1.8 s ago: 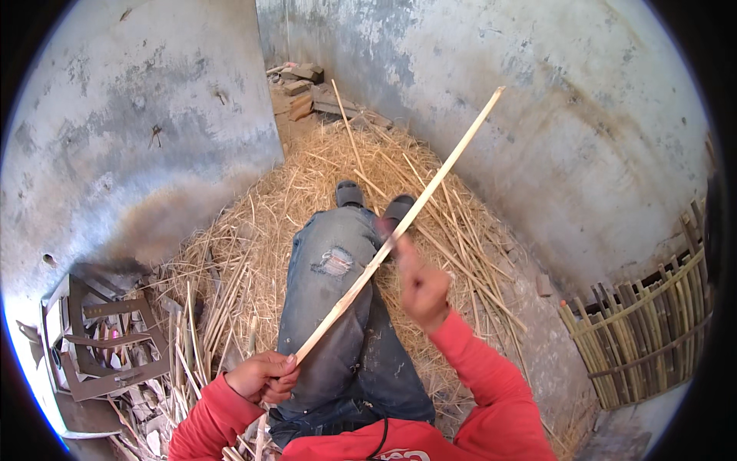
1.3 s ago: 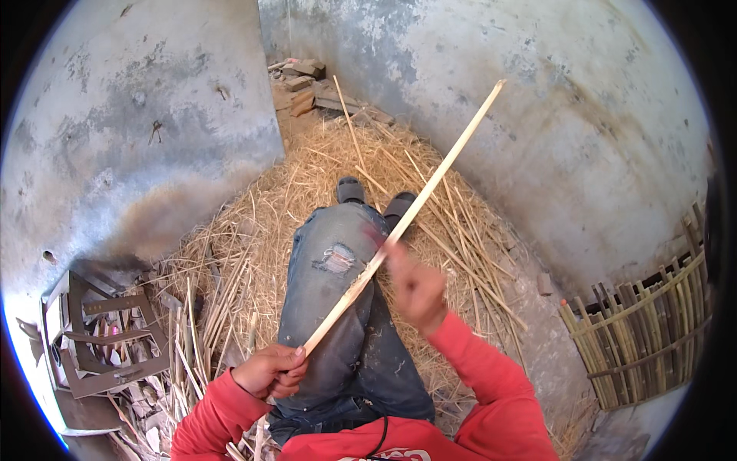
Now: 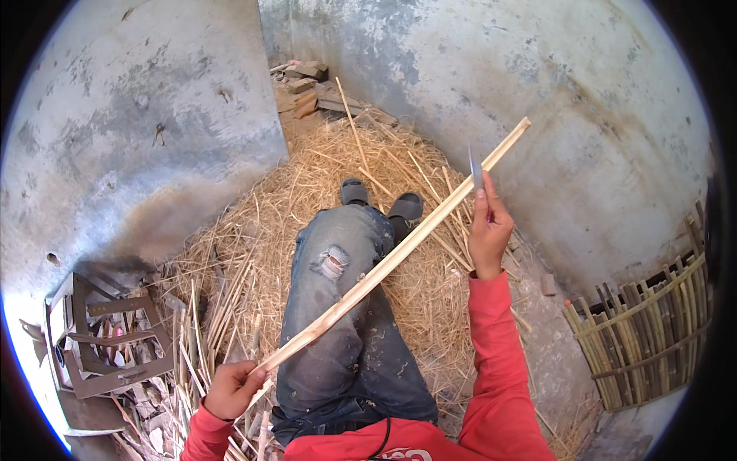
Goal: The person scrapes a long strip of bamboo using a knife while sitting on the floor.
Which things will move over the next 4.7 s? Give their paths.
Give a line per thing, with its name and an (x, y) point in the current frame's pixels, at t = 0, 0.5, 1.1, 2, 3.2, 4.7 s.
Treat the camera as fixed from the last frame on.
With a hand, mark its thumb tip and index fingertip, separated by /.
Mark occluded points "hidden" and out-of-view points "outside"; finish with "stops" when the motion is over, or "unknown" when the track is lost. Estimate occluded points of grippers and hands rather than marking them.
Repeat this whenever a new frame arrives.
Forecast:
long bamboo strip: (394, 257) (376, 270) (377, 271) (381, 268) (389, 259) (404, 235)
knife with pink handle: (478, 182) (508, 160) (509, 174) (480, 195) (414, 224) (382, 248)
left hand: (263, 371)/(259, 388) (216, 380)/(214, 388) (221, 380)/(220, 391) (228, 380)/(226, 392) (251, 375)/(248, 389) (303, 347)/(298, 367)
right hand: (482, 192)/(486, 172) (511, 170)/(515, 155) (511, 186)/(515, 168) (479, 199)/(481, 178) (436, 234)/(429, 213) (383, 274)/(377, 251)

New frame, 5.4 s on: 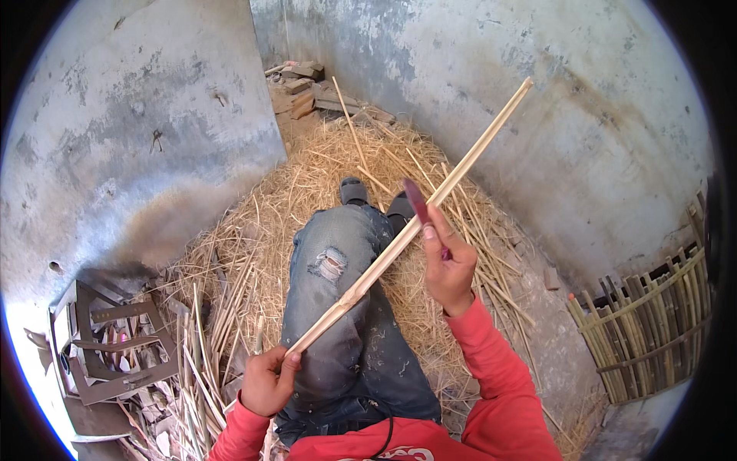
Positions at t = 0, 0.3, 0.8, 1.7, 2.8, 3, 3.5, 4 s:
knife with pink handle: (423, 214) (442, 213) (397, 268) (398, 259) (389, 239) (395, 240) (440, 186) (436, 182)
left hand: (297, 353)/(294, 370) (296, 353)/(292, 369) (300, 353)/(295, 369) (311, 348)/(312, 368) (313, 350)/(310, 366) (311, 349)/(308, 367) (292, 366)/(283, 381) (288, 369)/(278, 384)
right hand: (428, 231)/(433, 202) (414, 236)/(462, 188) (383, 288)/(409, 242) (400, 293)/(385, 275) (394, 252)/(406, 273) (397, 260)/(396, 277) (444, 197)/(439, 209) (450, 190)/(445, 205)

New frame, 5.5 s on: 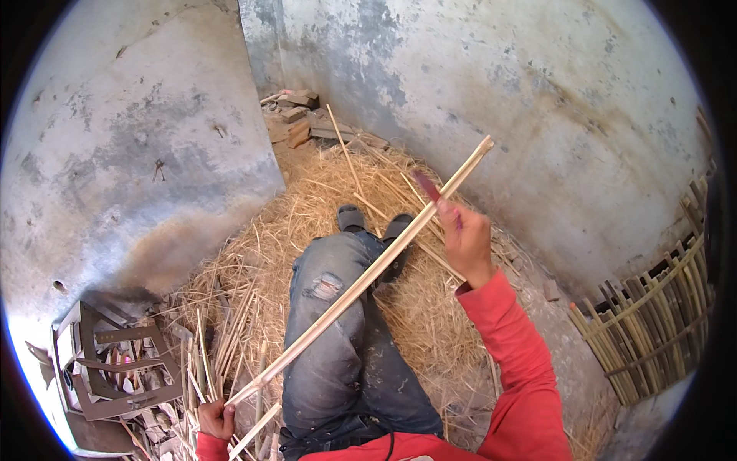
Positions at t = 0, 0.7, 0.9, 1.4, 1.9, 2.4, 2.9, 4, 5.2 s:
long bamboo strip: (371, 274) (386, 261) (387, 261) (388, 257) (391, 252) (390, 252) (392, 245) (396, 244) (383, 282)
knife with pink handle: (434, 195) (448, 187) (396, 245) (395, 247) (413, 223) (417, 209) (410, 216) (386, 263) (514, 161)
left hand: (233, 405)/(225, 418) (252, 392)/(243, 407) (255, 388)/(246, 403) (273, 381)/(263, 397) (277, 375)/(267, 392) (283, 375)/(271, 392) (286, 371)/(277, 389) (298, 363)/(287, 381) (238, 392)/(232, 393)
right hand: (450, 197)/(452, 217) (452, 202)/(454, 229) (420, 236)/(432, 256) (412, 245)/(423, 266) (425, 227)/(432, 252) (420, 225)/(429, 250) (407, 243)/(413, 268) (370, 281)/(383, 277) (513, 170)/(508, 196)

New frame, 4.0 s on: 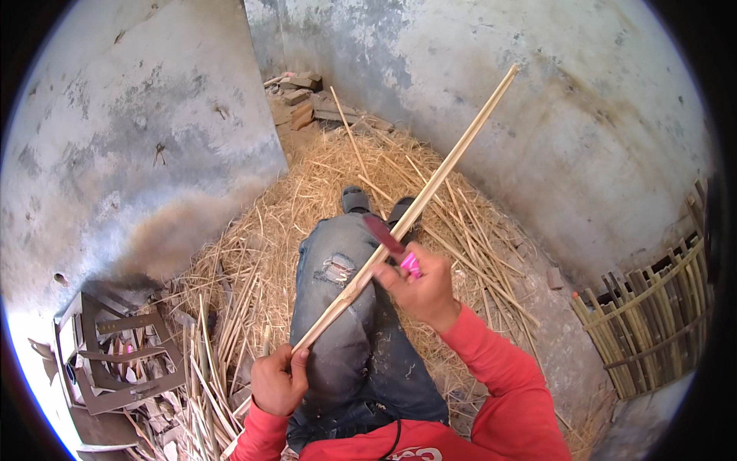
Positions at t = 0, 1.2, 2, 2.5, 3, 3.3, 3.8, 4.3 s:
long bamboo strip: (403, 226) (388, 265) (404, 247) (387, 267) (391, 264) (392, 264) (401, 249) (407, 240)
knife with pink handle: (394, 245) (523, 145) (371, 274) (506, 145) (512, 159) (497, 163) (457, 187) (355, 283)
left hand: (303, 350)/(292, 369) (241, 381)/(235, 382) (279, 366)/(272, 370) (243, 375)/(238, 375) (241, 374)/(236, 376) (243, 375)/(236, 378) (272, 365)/(264, 370) (292, 356)/(284, 362)
right hand: (378, 264)/(390, 260) (522, 154)/(516, 180) (389, 279)/(405, 294) (509, 154)/(506, 184) (509, 172)/(501, 201) (493, 183)/(484, 210) (453, 207)/(452, 233) (382, 270)/(398, 285)

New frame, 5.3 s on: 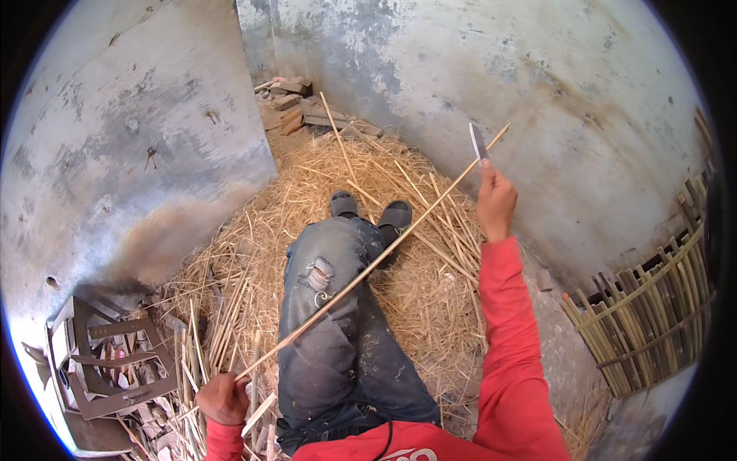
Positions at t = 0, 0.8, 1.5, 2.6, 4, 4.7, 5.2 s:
long bamboo strip: (377, 262) (365, 271) (365, 264) (362, 271) (362, 270) (368, 270) (367, 267)
knife with pink handle: (481, 152) (482, 155) (494, 151) (484, 173) (485, 189) (495, 168) (497, 148)
left hand: (242, 375)/(234, 381) (217, 387)/(209, 392) (221, 383)/(211, 396) (217, 395)/(215, 407) (216, 399)/(216, 411) (220, 396)/(218, 408) (221, 395)/(220, 406)
right hand: (485, 163)/(483, 184) (490, 161)/(487, 184) (498, 159)/(495, 186) (492, 173)/(494, 204) (490, 181)/(497, 213) (487, 182)/(485, 212) (505, 157)/(500, 190)

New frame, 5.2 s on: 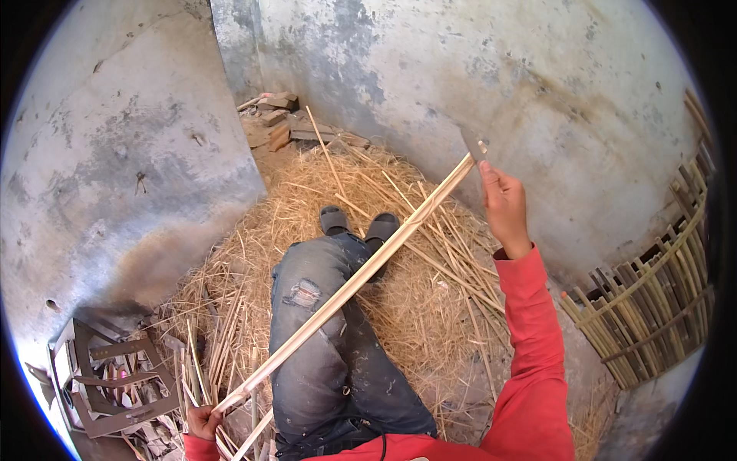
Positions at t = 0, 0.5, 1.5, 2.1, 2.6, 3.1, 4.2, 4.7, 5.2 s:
knife with pink handle: (477, 154) (454, 184) (403, 214) (436, 183) (454, 167) (470, 163) (440, 169) (471, 159) (423, 196)
left hand: (219, 411)/(219, 422) (219, 411)/(218, 424) (219, 408)/(217, 420) (210, 404)/(202, 416) (219, 406)/(216, 419) stops
right hand: (485, 164)/(483, 197) (449, 197)/(450, 223) (423, 210)/(439, 236) (456, 185)/(465, 212) (461, 183)/(466, 208) (467, 169)/(468, 194) (448, 173)/(447, 202) (471, 171)/(470, 200) (443, 195)/(449, 221)

